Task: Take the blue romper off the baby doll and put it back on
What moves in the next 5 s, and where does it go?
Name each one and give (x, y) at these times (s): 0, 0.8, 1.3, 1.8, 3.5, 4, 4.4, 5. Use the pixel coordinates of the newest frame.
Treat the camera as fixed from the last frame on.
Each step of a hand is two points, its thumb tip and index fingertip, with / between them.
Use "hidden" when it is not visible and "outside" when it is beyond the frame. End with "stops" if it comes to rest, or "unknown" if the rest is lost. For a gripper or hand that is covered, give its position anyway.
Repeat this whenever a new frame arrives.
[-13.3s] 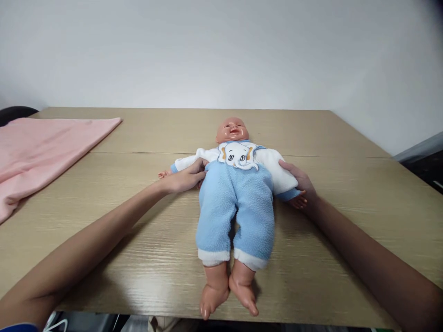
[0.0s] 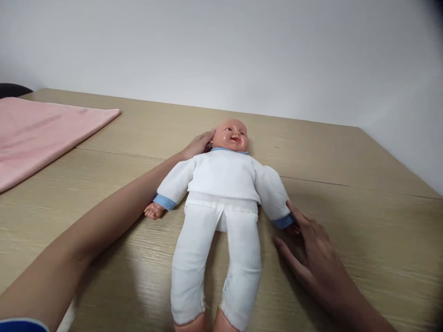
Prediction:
baby doll in white outfit: (222, 198) (221, 210) stops
left hand: (216, 128)/(220, 138) (155, 237)/(124, 208) outside outside outside/(229, 276) outside/(193, 310) outside/(191, 295) unknown

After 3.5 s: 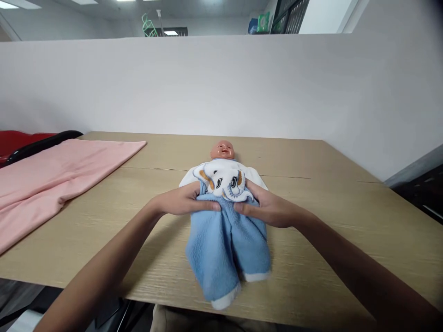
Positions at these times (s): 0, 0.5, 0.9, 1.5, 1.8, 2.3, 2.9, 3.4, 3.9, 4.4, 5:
blue romper with elephant bib: (227, 229) (227, 237) (228, 232) (228, 225) (218, 238) (221, 279) (222, 270) (214, 241) (220, 246) (230, 254) (232, 255)
left hand: (221, 209)/(225, 203) (195, 243)/(210, 229) (202, 222)/(208, 222) (212, 234)/(205, 222) (199, 227)/(194, 209) (196, 257)/(195, 244) (192, 254)/(195, 246) (190, 224)/(193, 212) (182, 226)/(186, 233) (231, 233)/(229, 226) (226, 232)/(225, 238)
right hand: (232, 209)/(222, 182) (232, 221)/(217, 207) (237, 237)/(216, 217) (228, 264)/(225, 251) (220, 235)/(218, 228) (213, 253)/(204, 239) (215, 258)/(209, 236) (206, 237)/(205, 218) (240, 234)/(231, 220) (241, 225)/(237, 218) (263, 277)/(244, 258)

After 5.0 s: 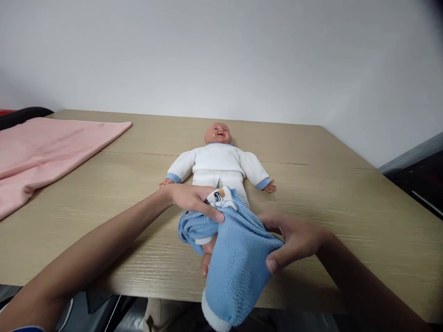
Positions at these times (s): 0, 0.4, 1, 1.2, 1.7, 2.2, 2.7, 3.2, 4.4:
blue romper with elephant bib: (230, 247) (227, 248) (226, 233) (229, 233) (232, 222) (243, 247) (242, 253) (243, 239) (236, 225)
left hand: (224, 224)/(222, 229) (211, 239)/(215, 234) (207, 264)/(222, 250) (224, 250)/(221, 250) (244, 223)/(247, 219) (238, 232)/(241, 223) (229, 262)/(252, 218) (240, 246)/(254, 216) (232, 230)/(246, 206)
right hand: (267, 274)/(243, 250) (254, 236)/(228, 223) (258, 252)/(228, 227) (256, 283)/(244, 259) (244, 217)/(241, 206) (254, 248)/(241, 230) (254, 269)/(248, 234) (265, 244)/(257, 230) (259, 234)/(251, 218)

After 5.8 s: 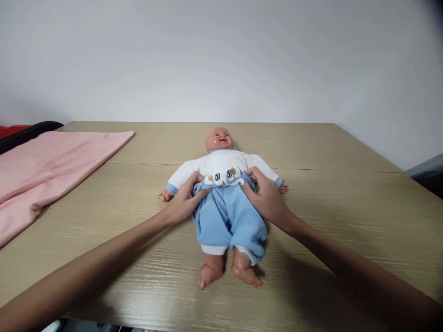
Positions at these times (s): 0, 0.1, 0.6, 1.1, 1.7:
left hand: (211, 185)/(205, 185) (213, 178)/(207, 181) (204, 189)/(203, 191) (206, 183)/(205, 187) (213, 175)/(218, 178)
right hand: (242, 179)/(242, 179) (241, 170)/(243, 171) (258, 192)/(259, 196) (255, 191)/(253, 191) (236, 174)/(237, 172)

